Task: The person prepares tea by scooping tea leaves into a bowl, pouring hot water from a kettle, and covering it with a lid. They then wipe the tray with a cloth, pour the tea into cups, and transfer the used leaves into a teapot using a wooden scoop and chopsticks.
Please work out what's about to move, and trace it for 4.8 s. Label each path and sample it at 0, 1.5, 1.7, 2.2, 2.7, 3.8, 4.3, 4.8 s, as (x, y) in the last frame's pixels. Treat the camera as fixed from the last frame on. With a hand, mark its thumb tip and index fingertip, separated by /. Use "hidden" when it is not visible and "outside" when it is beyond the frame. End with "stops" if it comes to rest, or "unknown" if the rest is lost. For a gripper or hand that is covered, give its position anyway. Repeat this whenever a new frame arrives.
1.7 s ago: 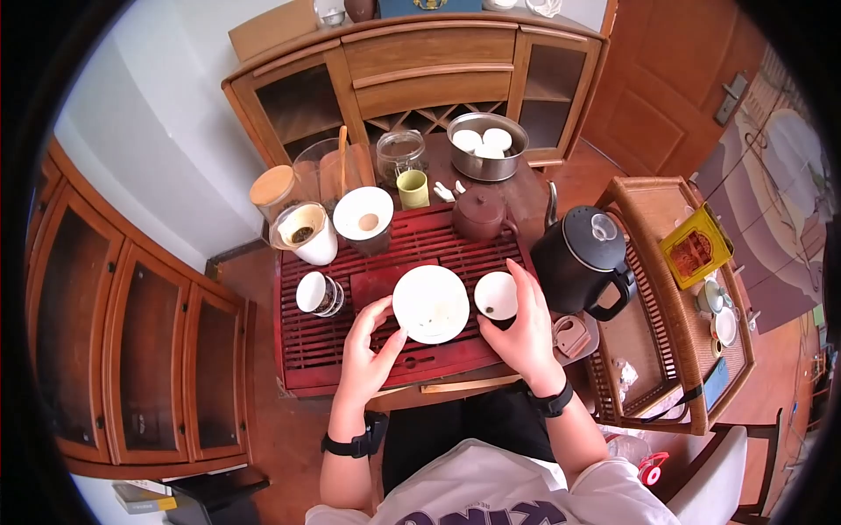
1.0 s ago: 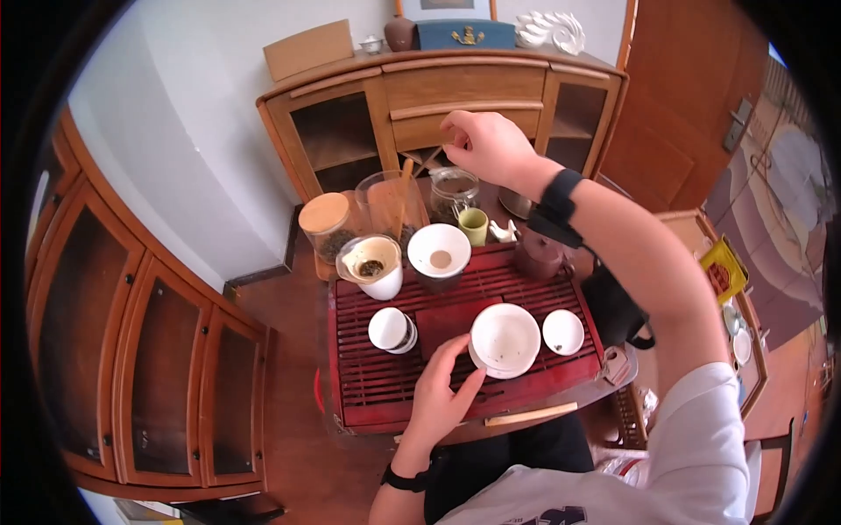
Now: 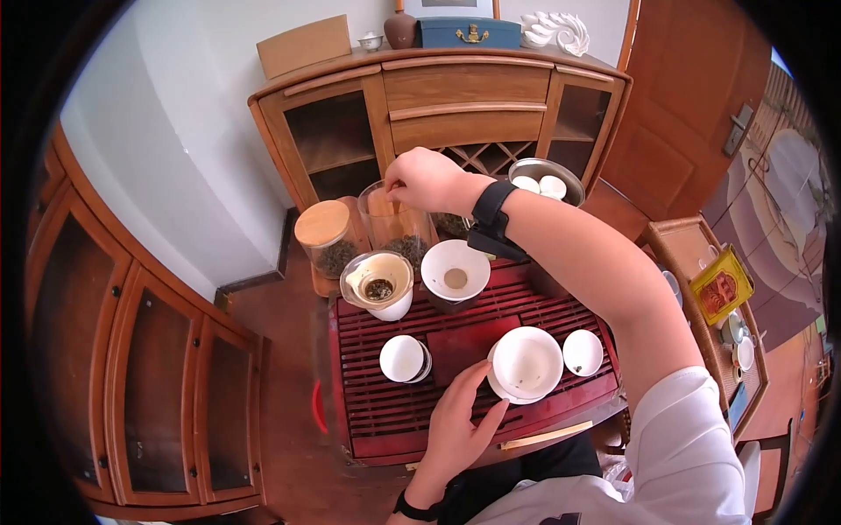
wooden tea scoop: (397, 220) (407, 201) (408, 197) (411, 193) (416, 185) (578, 336) (580, 333) (575, 269)
portion of tea leaves: hidden (379, 220) (378, 217) (375, 208) (377, 194) (532, 348) (510, 368) (510, 368)
right hand: (392, 199)/(395, 193) (434, 164)/(432, 171) (437, 162)/(435, 168) (447, 164)/(445, 171) (460, 163)/(456, 167) (630, 305)/(622, 310) (634, 305)/(625, 308) (646, 244)/(630, 247)

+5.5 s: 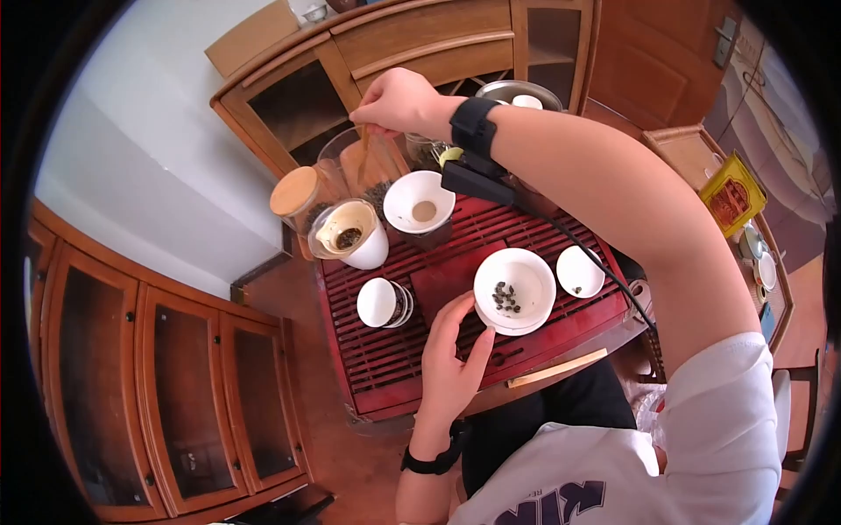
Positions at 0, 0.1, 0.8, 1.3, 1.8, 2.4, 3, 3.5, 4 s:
black gooseneck kettle: (676, 236) (676, 236) (676, 236) (676, 236) (618, 237) (639, 231) (612, 311) (594, 318) (568, 322)
right hand: (353, 118)/(366, 125) (359, 129)/(368, 138) (625, 220)/(627, 126) (699, 265)/(714, 232) (674, 233)/(689, 208) (737, 232)/(744, 208) (743, 303)/(747, 244) (728, 309)/(741, 244) (708, 307)/(725, 241)

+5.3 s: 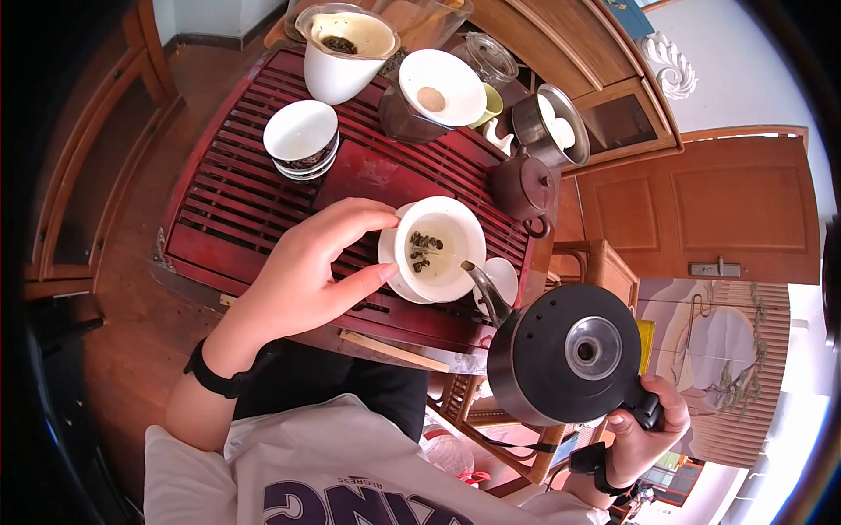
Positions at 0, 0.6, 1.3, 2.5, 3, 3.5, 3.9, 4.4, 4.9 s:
black gooseneck kettle: (568, 354) (571, 361) (569, 355) (576, 351) (569, 359) (580, 360) (571, 356) (580, 364) (600, 354)
right hand: (600, 421)/(646, 381) (601, 427)/(647, 390) (596, 421)/(645, 386) (606, 422)/(654, 385) (591, 438)/(643, 388) (597, 429)/(652, 393) (584, 430)/(643, 389) (597, 433)/(652, 394) (668, 397)/(678, 378)

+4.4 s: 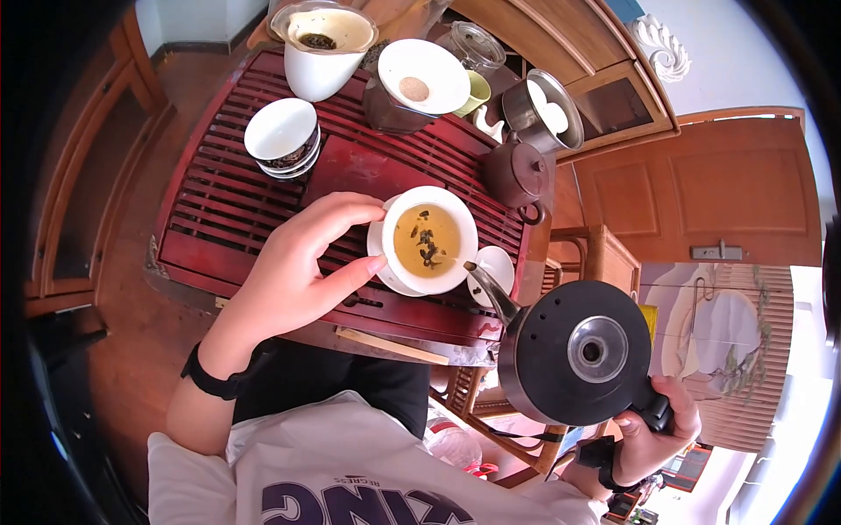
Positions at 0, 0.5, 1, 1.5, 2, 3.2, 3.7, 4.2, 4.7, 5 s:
black gooseneck kettle: (578, 353) (600, 341) (582, 299) (574, 284) (571, 280) (590, 283) stops
white gaiwan lid: (491, 273) (491, 273) (491, 273) (491, 273) (491, 273) (497, 276) (512, 257) (493, 241) (470, 230) (448, 231)
right hand: (599, 424)/(655, 382) (672, 385)/(682, 365) (625, 342)/(633, 333) (602, 316)/(613, 311) (582, 319)/(599, 309) (472, 294)/(517, 254) (474, 283)/(524, 223) (484, 261)/(545, 188) (495, 247)/(488, 211) (484, 246)/(466, 217)

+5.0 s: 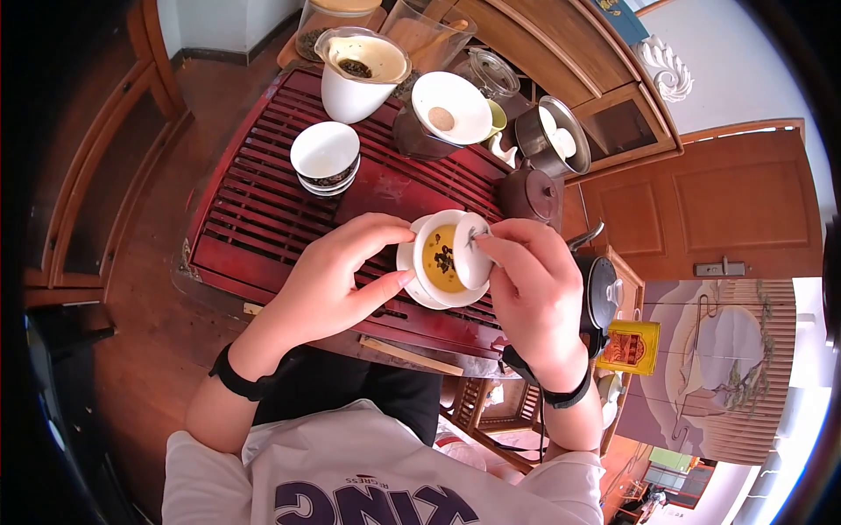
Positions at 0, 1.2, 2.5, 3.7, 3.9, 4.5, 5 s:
white gaiwan lid: (472, 251) (450, 255) (462, 254) (459, 260) (460, 263) (459, 259) (508, 245)
white gaiwan bowl: (452, 257) (452, 257) (452, 257) (452, 257) (452, 257) (456, 261) (503, 247)
right hand: (502, 264)/(489, 238) (468, 272)/(456, 251) (478, 267)/(480, 248) (436, 321)/(459, 220) (436, 326)/(460, 214) (435, 296)/(457, 225) (470, 276)/(518, 203)

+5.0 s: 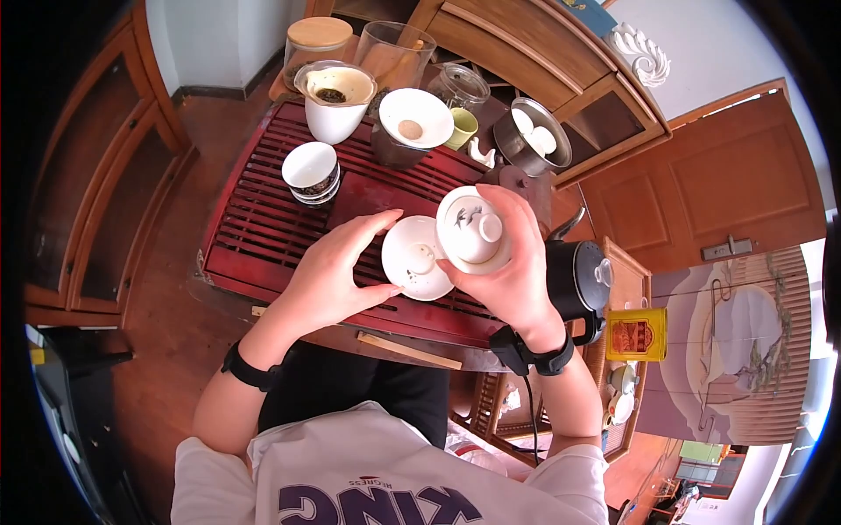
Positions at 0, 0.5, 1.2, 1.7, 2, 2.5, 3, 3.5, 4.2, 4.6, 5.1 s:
white gaiwan lid: (476, 230) (432, 249) (446, 250) (443, 249) (455, 244) (436, 269) (445, 231) (445, 226) (426, 234) (440, 234) (440, 236)
white gaiwan bowl: (474, 234) (432, 252) (436, 253) (421, 248) (421, 250) (422, 248) (418, 251) (420, 250) (417, 253) (418, 248) (415, 247)
left hand: (396, 290)/(400, 214) (389, 291)/(399, 212) (418, 298)/(401, 180) (426, 289)/(422, 216) (428, 290)/(425, 222) (434, 293)/(426, 223) (425, 288)/(418, 224) (427, 288)/(420, 225) (434, 288)/(421, 219) (428, 288)/(417, 224) (425, 287)/(417, 224)
right hand: (446, 263)/(477, 189) (416, 283)/(430, 212) (439, 268)/(473, 233) (446, 260)/(446, 233) (463, 254)/(461, 235) (448, 272)/(449, 258) (445, 250)/(456, 235) (428, 243)/(460, 238) (436, 257)/(452, 238) (435, 242)/(459, 232) (437, 242)/(461, 232)

